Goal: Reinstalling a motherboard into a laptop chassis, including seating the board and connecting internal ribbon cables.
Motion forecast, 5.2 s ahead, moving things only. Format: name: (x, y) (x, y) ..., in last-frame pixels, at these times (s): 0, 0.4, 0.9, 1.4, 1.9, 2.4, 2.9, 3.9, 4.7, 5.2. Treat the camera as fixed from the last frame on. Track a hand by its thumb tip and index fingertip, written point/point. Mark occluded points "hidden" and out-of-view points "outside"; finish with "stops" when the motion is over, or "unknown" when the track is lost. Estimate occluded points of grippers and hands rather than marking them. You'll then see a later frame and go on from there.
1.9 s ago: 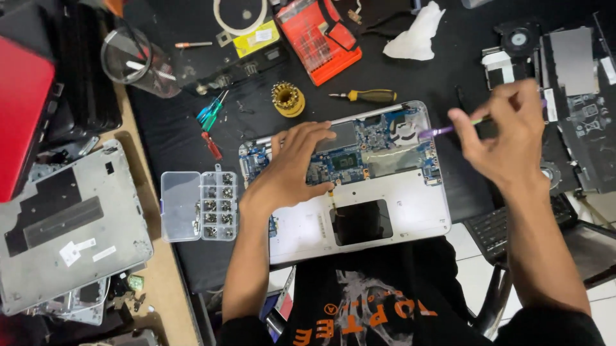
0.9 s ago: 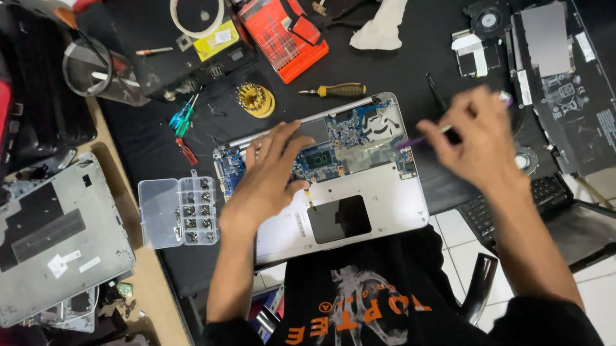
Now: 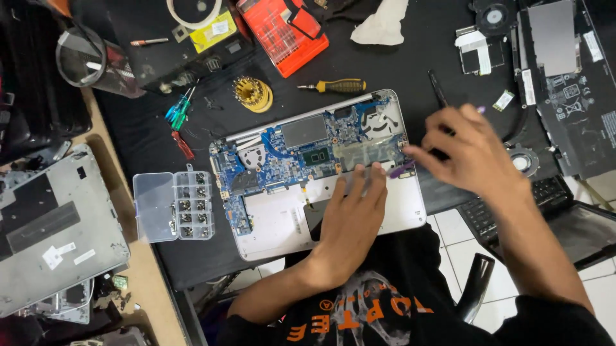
purple toothbrush: (436, 146) (445, 144) (452, 155) (447, 158) (438, 147) (430, 137) (428, 134) (345, 132) (353, 99) (376, 95)
left hand: (367, 206)/(380, 168) (371, 205)/(385, 173) (370, 211)/(389, 179) (366, 207)/(386, 179) (365, 210)/(388, 178) (359, 216)/(388, 179) (367, 208)/(387, 177) (320, 204)/(314, 185) (319, 213)/(314, 179) (318, 206)/(314, 177)
right hand: (405, 155)/(426, 148) (416, 145)/(437, 139) (425, 156)/(443, 151) (421, 157)/(445, 155) (412, 146)/(431, 144) (405, 138)/(424, 137) (403, 132)/(423, 134) (321, 148)/(342, 145) (329, 116)/(344, 103) (348, 101)/(368, 95)

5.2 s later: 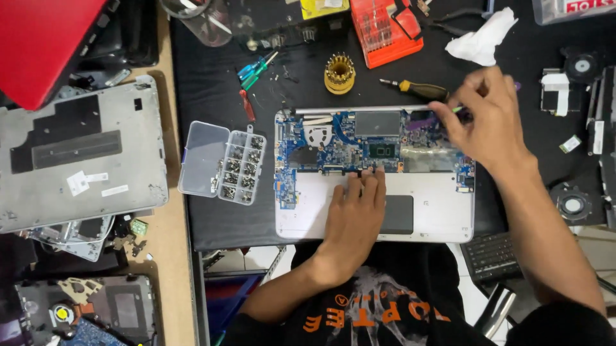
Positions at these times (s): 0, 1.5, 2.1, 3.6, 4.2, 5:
purple toothbrush: (461, 109) (477, 92) (473, 109) (443, 105) (437, 93) (424, 129)
right hand: (431, 107)/(452, 106) (446, 98)/(467, 91) (441, 118)/(456, 111) (407, 121)/(425, 115) (409, 111)/(426, 101) (393, 125)/(412, 126)

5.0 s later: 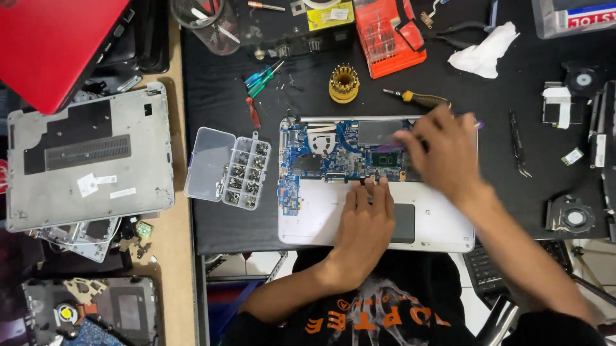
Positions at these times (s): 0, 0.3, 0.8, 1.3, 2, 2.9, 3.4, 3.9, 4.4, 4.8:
purple toothbrush: (427, 138) (422, 138) (408, 138) (398, 141) (416, 131) (434, 136) (410, 138) (389, 147) (397, 130) (384, 140)
left hand: (379, 209)/(384, 179) (377, 210)/(383, 179) (376, 208)/(382, 180) (380, 207)/(382, 179) (389, 206)/(383, 180) stops
right hand: (397, 134)/(416, 135) (389, 132)/(404, 137) (376, 144)/(390, 144) (373, 161)/(381, 152) (388, 146)/(401, 137) (408, 152)/(418, 144) (385, 157)/(396, 145) (365, 163)/(380, 151) (369, 145)/(384, 139) (360, 157)/(375, 147)

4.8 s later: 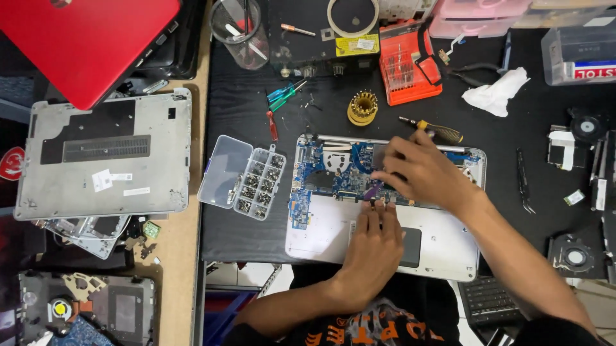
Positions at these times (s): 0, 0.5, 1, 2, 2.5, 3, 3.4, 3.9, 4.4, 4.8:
purple toothbrush: (398, 165) (411, 151) (397, 166) (406, 153) (410, 148) (406, 151) (397, 165) (405, 150) (392, 161) (384, 158)
left hand: (400, 232)/(392, 204) (404, 233)/(392, 204) (411, 229)/(391, 205) (414, 228)/(391, 203) (414, 229)/(391, 202) (413, 229)/(392, 201) (414, 227)/(390, 203) (417, 226)/(389, 225) (418, 228)/(393, 208) (410, 234)/(392, 206)
right hand: (373, 179)/(389, 171) (387, 158)/(401, 156) (371, 181)/(387, 174) (378, 165)/(399, 160) (384, 153)/(400, 150) (379, 163)/(395, 154) (379, 187)/(389, 174) (383, 166)/(398, 158) (369, 184)/(377, 170) (361, 180)/(374, 167)

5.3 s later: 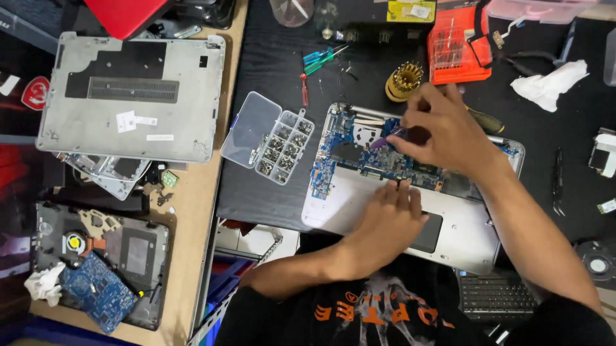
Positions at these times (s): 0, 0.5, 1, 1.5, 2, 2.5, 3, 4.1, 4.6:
purple toothbrush: (414, 120) (409, 118) (420, 122) (432, 114) (439, 107) (456, 109) (456, 110) (441, 118) (409, 137)
left hand: (428, 216)/(414, 191) (384, 204)/(376, 176) (393, 199)/(375, 178) (395, 198)/(377, 176) (395, 198)/(375, 176) (397, 197)/(378, 176) (395, 198)/(377, 176) (393, 197)/(375, 176) (383, 194)/(375, 175)
right hand: (389, 140)/(410, 133) (383, 137)/(405, 130) (393, 139)/(415, 135) (402, 130)/(421, 128) (409, 117)/(428, 115) (424, 124)/(445, 119) (421, 124)/(447, 123) (411, 137)/(431, 130) (385, 160)/(403, 155)

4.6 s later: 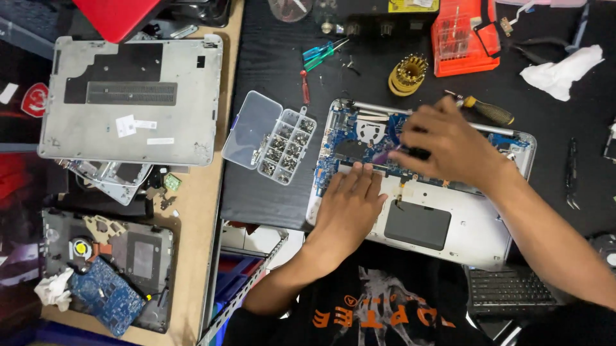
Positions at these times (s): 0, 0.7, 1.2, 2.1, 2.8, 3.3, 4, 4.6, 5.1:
purple toothbrush: (413, 133) (413, 118) (390, 118) (380, 118) (370, 122) (364, 123) (379, 111) (380, 125) (384, 127)
left hand: (387, 193)/(378, 174) (343, 166)/(333, 146) (338, 165)/(325, 149) (338, 163)/(328, 155) (339, 163)/(329, 157) (338, 163)/(328, 162) (339, 164)/(329, 165) stops
right hand: (388, 157)/(407, 152) (388, 145)/(404, 126) (369, 139)/(386, 132) (356, 134)/(373, 130) (343, 128)/(365, 129) (336, 131)/(360, 135) (376, 116)/(376, 118) (383, 136)/(374, 130) (380, 134)/(376, 135)

